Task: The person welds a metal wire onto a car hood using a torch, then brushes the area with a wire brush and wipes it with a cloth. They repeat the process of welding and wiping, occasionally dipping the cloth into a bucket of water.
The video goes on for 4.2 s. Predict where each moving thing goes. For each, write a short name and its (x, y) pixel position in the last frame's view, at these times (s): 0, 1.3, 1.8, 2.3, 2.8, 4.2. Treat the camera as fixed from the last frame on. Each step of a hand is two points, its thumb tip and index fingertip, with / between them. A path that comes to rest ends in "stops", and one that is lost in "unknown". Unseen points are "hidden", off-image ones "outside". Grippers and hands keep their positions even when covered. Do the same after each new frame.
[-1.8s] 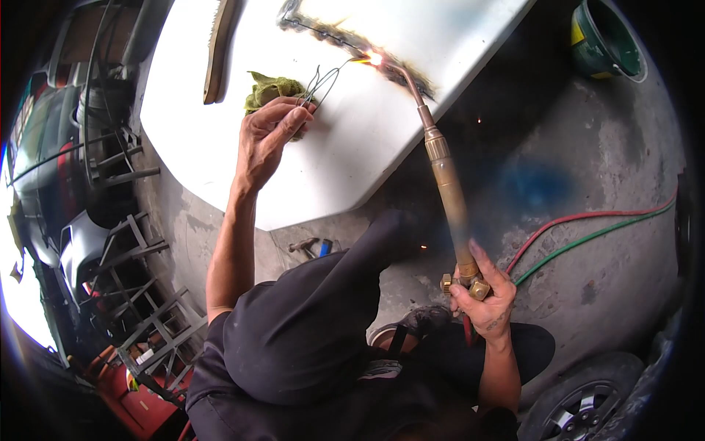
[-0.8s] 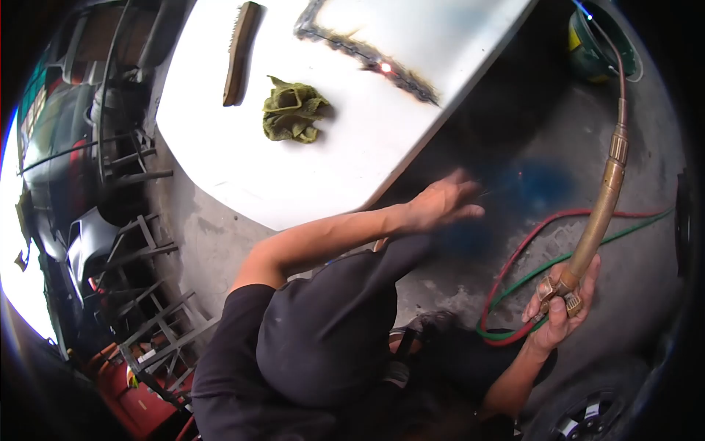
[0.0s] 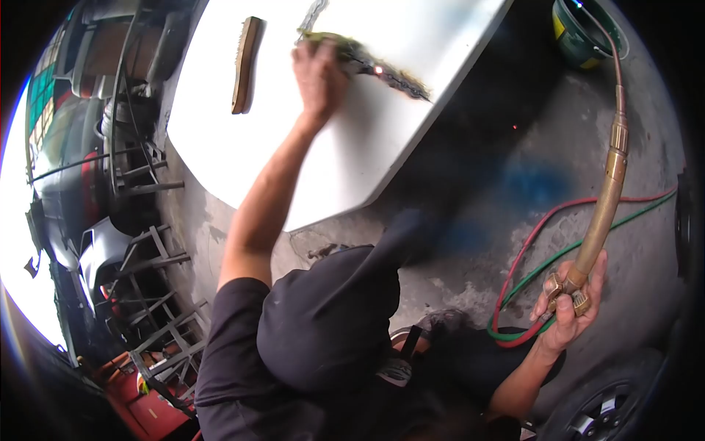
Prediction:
brass gas welding torch: (613, 185) (629, 210) (631, 200) (635, 198) (641, 212) (659, 330)
olive green cloth: (336, 46) (475, 180) (287, 37) (465, 217) (491, 178) hidden
left hand: (341, 59)/(342, 44) (461, 199)/(469, 172) (300, 46)/(305, 35) (463, 200)/(481, 204) (480, 189)/(479, 175) (559, 188)/(556, 182)
right hand: (564, 297)/(602, 244) (575, 312)/(613, 264) (578, 308)/(613, 262) (576, 311)/(617, 261) (585, 313)/(625, 270) (595, 381)/(632, 363)

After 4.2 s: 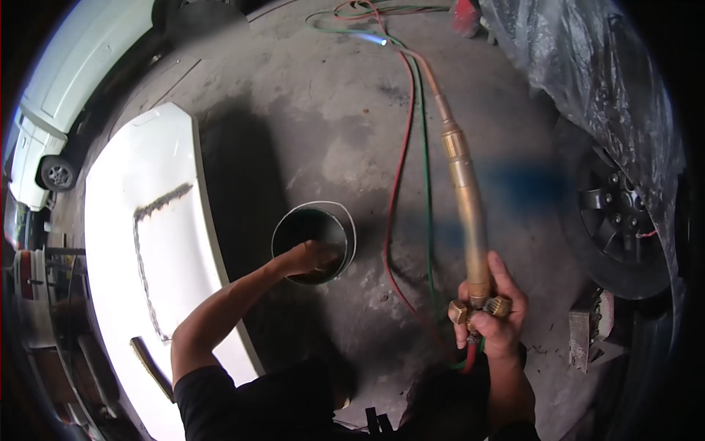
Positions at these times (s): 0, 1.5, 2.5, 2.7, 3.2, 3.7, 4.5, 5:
brass gas welding torch: (465, 193) (444, 195) (418, 199) (409, 185) (388, 186) (388, 189) (361, 195) (369, 208)
olive green cloth: hidden hidden (320, 248) (315, 237) (318, 239) (306, 226) (240, 311) (226, 315)
green plastic bucket: (312, 245) (306, 240) (305, 246) (296, 257) (282, 261) (276, 269) stops
left hand: (333, 261)/(333, 257) (314, 264)/(314, 260) (321, 225)/(319, 229) (334, 249)/(318, 225) (322, 248)/(320, 242) (313, 232)/(302, 218) (256, 336)/(250, 315) (235, 332)/(233, 317)
right hand: (471, 318)/(489, 247) (458, 290)/(461, 233) (444, 292)/(443, 235) (439, 285)/(441, 232) (425, 282)/(429, 233) (422, 288)/(428, 235) (405, 293)/(409, 235) (401, 291)/(406, 233)

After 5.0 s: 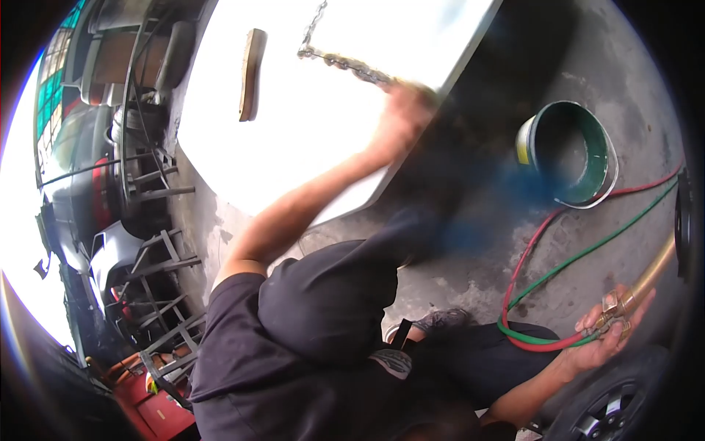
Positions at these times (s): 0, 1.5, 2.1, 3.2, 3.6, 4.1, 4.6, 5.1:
brass gas welding torch: (664, 254) (664, 244) (674, 223) (665, 221) (666, 224) stops
olive green cloth: (420, 95) (295, 49) (485, 216) (309, 45) (493, 227) (476, 151) (414, 81) (488, 189)
left hand: (409, 117)/(426, 103) (297, 59)/(308, 46) (458, 215)/(492, 216) (312, 56)/(318, 41) (458, 217)/(489, 217) (444, 163)/(477, 153) (392, 103)/(410, 92) (460, 195)/(491, 193)
right hand: (621, 320)/(645, 287) (614, 322)/(640, 284) (614, 322)/(642, 281) stops

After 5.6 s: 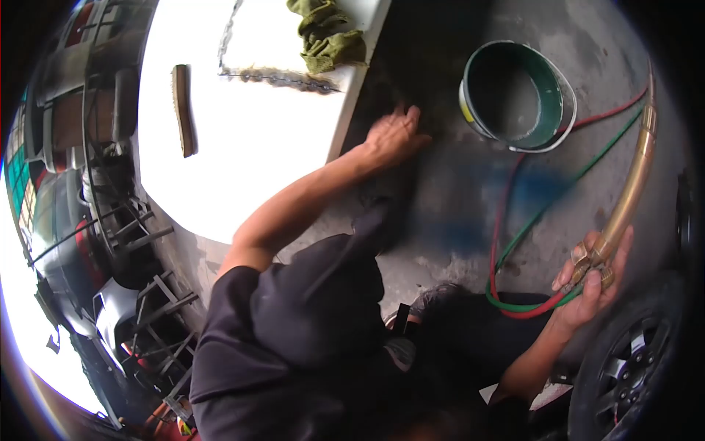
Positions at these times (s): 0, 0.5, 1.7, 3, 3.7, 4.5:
brass gas welding torch: (639, 171) (580, 128) (359, 130) (376, 112) (364, 137) (340, 144)
thin bent metal filler wire: hidden (401, 125) (191, 139) (185, 147) (203, 144) (209, 149)
left hand: (423, 137)/(413, 113) (385, 176)/(379, 156) (174, 154)/(177, 144) (180, 157)/(200, 140) (195, 160)/(207, 145) (204, 158)/(220, 146)
right hand: (594, 275)/(624, 225) (526, 308)/(574, 230) (386, 275)/(390, 206) (395, 267)/(406, 193) (400, 259)/(391, 196) (382, 240)/(370, 187)

